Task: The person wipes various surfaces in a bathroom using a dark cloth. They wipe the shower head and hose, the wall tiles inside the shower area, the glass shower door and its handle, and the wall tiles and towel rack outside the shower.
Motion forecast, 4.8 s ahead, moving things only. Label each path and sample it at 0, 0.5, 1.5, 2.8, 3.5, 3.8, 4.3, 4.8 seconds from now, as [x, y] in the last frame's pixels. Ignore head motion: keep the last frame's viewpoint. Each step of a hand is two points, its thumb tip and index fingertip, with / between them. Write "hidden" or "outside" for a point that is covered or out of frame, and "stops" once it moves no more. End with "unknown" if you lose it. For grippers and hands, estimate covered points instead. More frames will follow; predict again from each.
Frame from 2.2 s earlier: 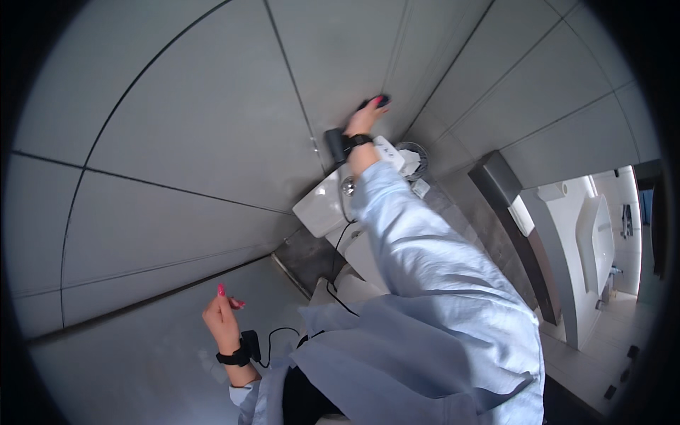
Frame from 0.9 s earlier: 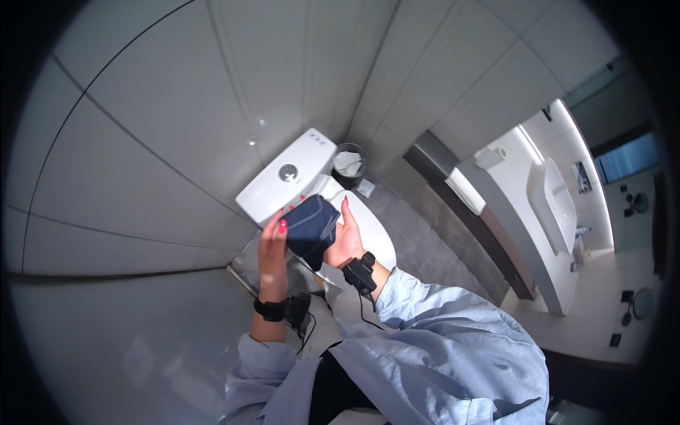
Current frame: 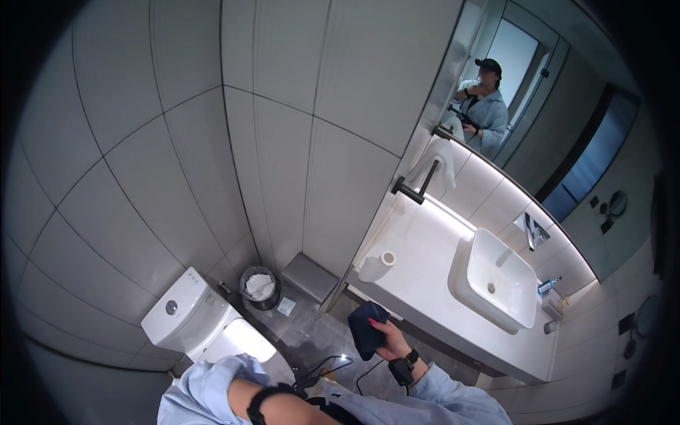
dark navy cloth: [367, 328] [357, 320] [243, 208] [58, 111] [176, 37] [119, 33] [187, 26] [101, 119]
left hand: outside outside [230, 212]/[245, 197] [79, 106]/[72, 87] [198, 43]/[204, 22] [141, 38]/[148, 14] [210, 28]/[211, 8] [122, 121]/[119, 100]
right hand: [373, 322]/[365, 315] [364, 309]/[354, 308] [248, 200]/[239, 198] [205, 114]/[218, 84] unknown

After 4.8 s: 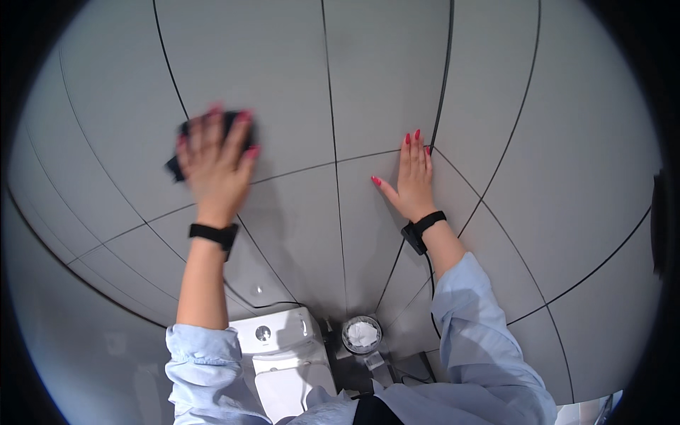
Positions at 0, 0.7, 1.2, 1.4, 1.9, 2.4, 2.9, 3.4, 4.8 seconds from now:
dark navy cloth: [211, 141] [344, 188] [178, 266] [252, 262] [265, 282] [243, 282] [339, 100] [366, 224] [509, 208]
left hand: [249, 151]/[244, 119] [367, 195]/[372, 170] [179, 260]/[159, 260] [249, 260]/[225, 267] [292, 281]/[284, 269] [237, 280]/[226, 285] [379, 114]/[382, 79] [376, 238]/[394, 220] [515, 243]/[530, 205]

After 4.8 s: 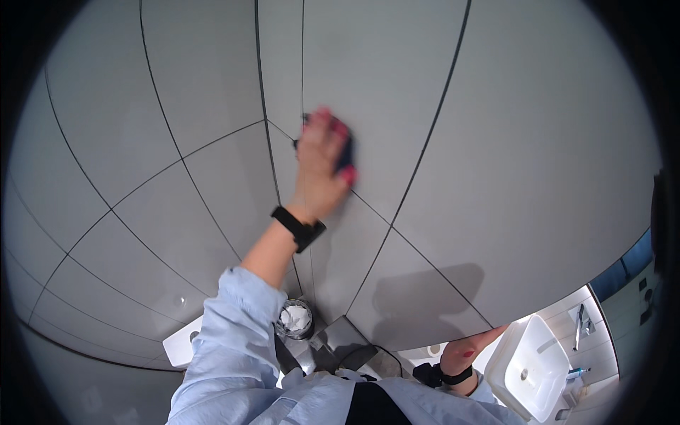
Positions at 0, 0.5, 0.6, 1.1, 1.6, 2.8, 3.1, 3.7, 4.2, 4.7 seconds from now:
dark navy cloth: [331, 146] [369, 209] [412, 250] [291, 169] [403, 300] [410, 260] [396, 287] [489, 259] [382, 72] [523, 201]
left hand: [354, 177]/[350, 136] [404, 230]/[380, 186] [439, 290]/[445, 257] [296, 171]/[281, 146] [423, 325]/[428, 303] [431, 264]/[419, 222] [414, 314]/[430, 304] [496, 316]/[530, 297] [390, 59]/[358, 14] [520, 266]/[564, 247]
right hand: [470, 350]/[511, 302] [484, 341]/[518, 311] [487, 336]/[518, 308] [491, 333]/[522, 316] [490, 339]/[523, 312] [490, 351]/[513, 301] [509, 355]/[511, 287] [495, 348]/[482, 278] [469, 352]/[489, 280] [459, 345]/[489, 291]

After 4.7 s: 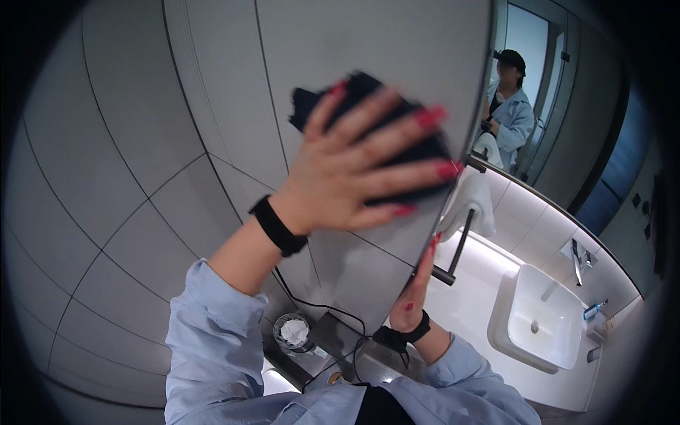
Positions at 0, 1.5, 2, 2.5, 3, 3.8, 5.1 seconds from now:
dark navy cloth: [374, 138] [364, 298] [300, 274] [368, 308] [373, 336] [414, 371] [289, 365]
white toilet paper roll: [413, 323] [413, 323] [413, 323] [413, 323] [413, 323] [417, 323] [331, 322]
left hand: [406, 200]/[446, 164] [392, 312]/[387, 296] [287, 261]/[285, 260] [349, 294]/[355, 286] [349, 326]/[373, 310] [411, 367]/[421, 360] [276, 359]/[286, 353]
right hand: [405, 303]/[426, 244] [429, 290]/[440, 237] [447, 301]/[457, 250] [416, 290]/[447, 228] [439, 327]/[425, 308] [436, 332]/[438, 321] [331, 334]/[333, 323]

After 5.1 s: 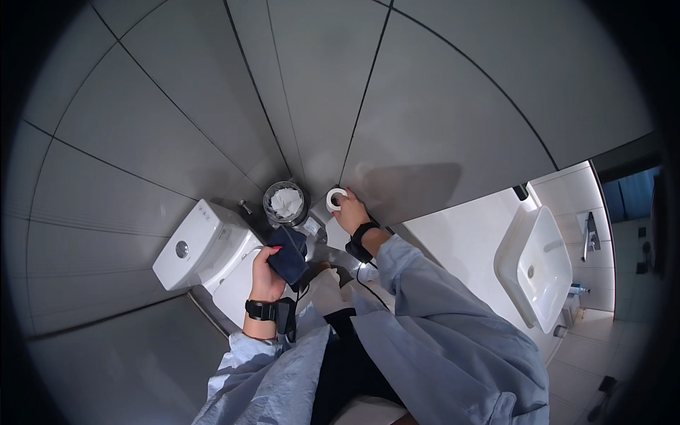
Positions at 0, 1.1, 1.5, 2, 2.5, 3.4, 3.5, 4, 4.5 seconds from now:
dark navy cloth: [288, 255] [490, 260] [574, 125] [583, 111] [423, 194] [492, 125] [511, 112] [522, 102] [470, 131]
white toilet paper roll: [337, 201] [397, 214] [463, 231] hidden hidden hidden hidden hidden hidden
left hand: [273, 247]/[285, 238] [484, 223]/[494, 213] [449, 199]/[448, 145] [416, 193]/[393, 131] [407, 184]/[368, 130] [412, 187]/[356, 161] [405, 193]/[357, 166] [411, 199]/[359, 179] [381, 196]/[357, 183]
right hand: [335, 215]/[338, 202] [525, 209]/[489, 210] [553, 132]/[591, 96] [554, 112]/[600, 85] [378, 224]/[422, 189] [466, 131]/[495, 99] [492, 114]/[515, 87] [508, 106]/[527, 80] [443, 151]/[476, 110]

